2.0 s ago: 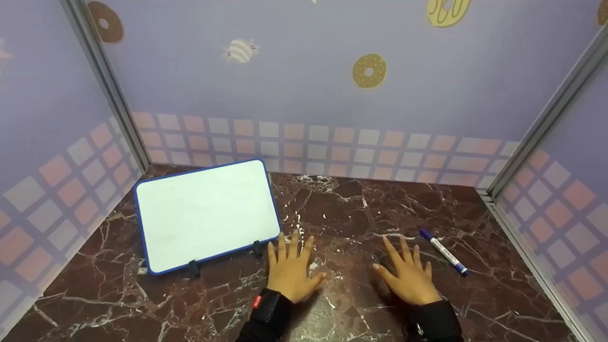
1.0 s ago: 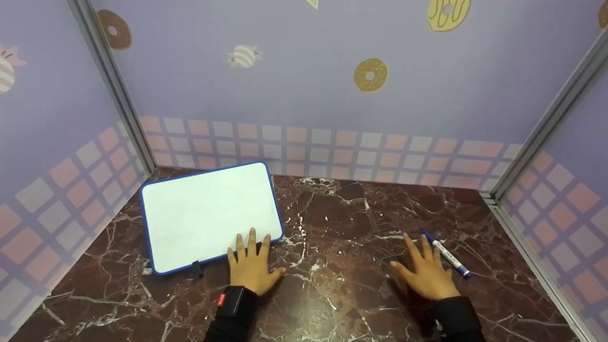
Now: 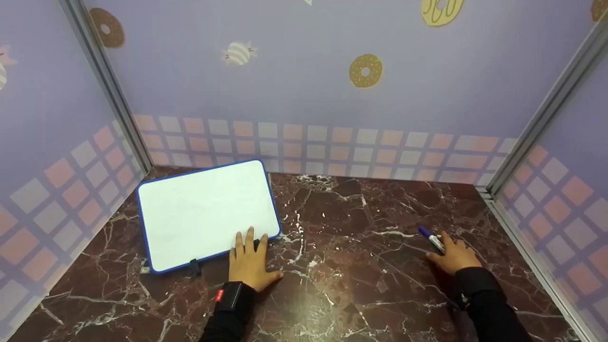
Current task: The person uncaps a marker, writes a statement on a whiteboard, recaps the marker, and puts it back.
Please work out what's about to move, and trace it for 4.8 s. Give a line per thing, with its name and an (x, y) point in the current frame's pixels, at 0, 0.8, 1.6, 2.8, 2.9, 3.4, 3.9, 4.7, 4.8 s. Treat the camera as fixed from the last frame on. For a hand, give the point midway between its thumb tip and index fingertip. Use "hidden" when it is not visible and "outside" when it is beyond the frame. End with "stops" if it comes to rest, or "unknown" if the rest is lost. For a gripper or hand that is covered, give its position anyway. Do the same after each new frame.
blue-framed whiteboard: (209, 215) (209, 215) (209, 215) (234, 219) (239, 221) (248, 222) (258, 223) (275, 223) (277, 223)
white and blue marker: (440, 246) (441, 247) (437, 241) (414, 248) stops
blue marker cap: (425, 232) (425, 233) (418, 227) (393, 235) (392, 235) (388, 238) (390, 237) stops
left hand: (271, 250) (262, 242) (258, 239) (277, 253) (280, 254) (288, 260) (296, 264) (311, 269) (313, 269)
right hand: (431, 239) (438, 245) (432, 238) (407, 243) (406, 243) (403, 246) (405, 246) (409, 246) (410, 246)

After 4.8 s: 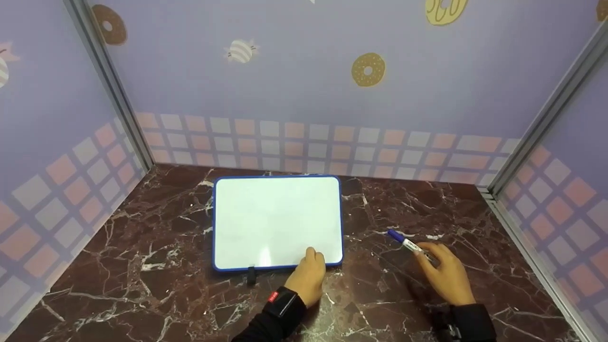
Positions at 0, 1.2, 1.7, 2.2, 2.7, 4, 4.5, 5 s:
blue-framed whiteboard: (278, 221) (313, 228) (327, 234) stops
white and blue marker: (416, 250) (415, 253) (414, 255) (406, 259) (391, 264) (351, 261) (351, 263) (506, 237)
blue marker cap: (395, 236) (393, 241) (391, 243) (383, 249) (366, 256) (329, 259) (327, 261) (163, 228)
left hand: (314, 268) (344, 282) (358, 289) (364, 286) (352, 261) (330, 257) (329, 260) (176, 217)
right hand: (411, 246) (410, 250) (408, 251) (399, 255) (384, 261) (343, 255) (343, 260) (497, 234)

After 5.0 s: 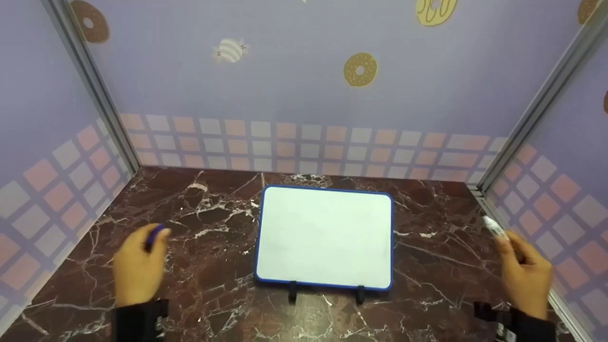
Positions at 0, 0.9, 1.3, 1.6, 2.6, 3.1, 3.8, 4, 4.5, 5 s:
white and blue marker: (500, 234) (401, 242) (394, 245) (390, 248) (344, 276) (345, 263) (350, 264) (359, 274) (372, 268) (374, 267)
blue marker cap: (154, 235) (196, 267) hidden hidden (192, 272) stops
left hand: (167, 222) (194, 263) (195, 247) (226, 230) (331, 273) (323, 263) (331, 263) (337, 269) (300, 238) (260, 227)
right hand: (490, 231) (396, 239) (390, 241) (383, 245) (337, 272) (357, 249) (347, 264) (345, 269) (354, 261) (355, 259)

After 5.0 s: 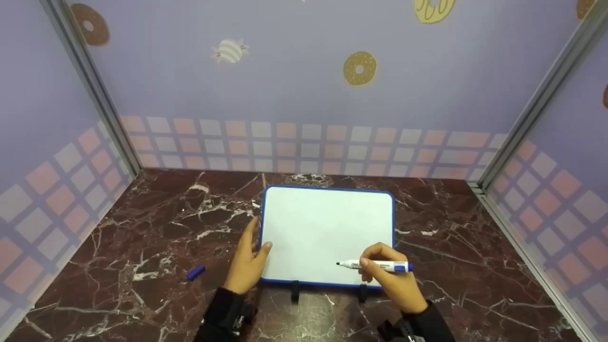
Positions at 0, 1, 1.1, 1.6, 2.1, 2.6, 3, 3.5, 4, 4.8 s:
white and blue marker: (376, 265) (326, 245) (318, 237) (304, 222) (300, 222) (299, 224) (297, 235) (299, 236) (298, 231) (307, 232)
left hand: (262, 227) (258, 239) stops
right hand: (357, 258) (307, 239) (298, 233) (284, 215) (281, 213) (280, 216) (279, 229) (279, 229) (279, 223) (288, 224)

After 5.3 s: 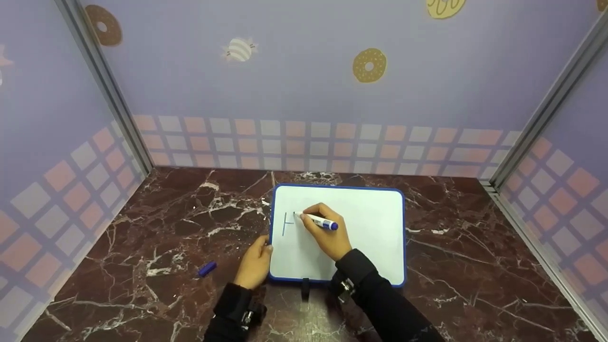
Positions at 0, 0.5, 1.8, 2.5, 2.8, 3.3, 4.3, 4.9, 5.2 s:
white and blue marker: (317, 220) (317, 222) (323, 231) (321, 233) (323, 232) (324, 230) (320, 232) (323, 235) (327, 235)
right hand: (299, 212) (298, 214) (303, 225) (302, 226) (304, 225) (305, 222) (301, 226) (305, 229) (309, 229)

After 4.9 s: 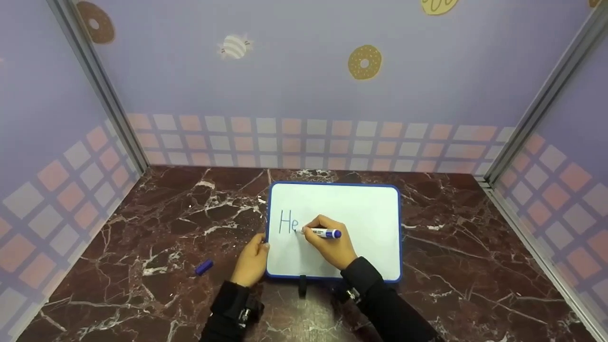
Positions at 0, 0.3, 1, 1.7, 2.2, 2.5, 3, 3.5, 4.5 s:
white and blue marker: (319, 232) (324, 232) (325, 217) (325, 221) (324, 226) (326, 229) (330, 228) stops
right hand: (301, 227) (305, 226) (307, 210) (307, 214) (307, 220) (308, 224) (312, 222) (312, 211) (311, 218)

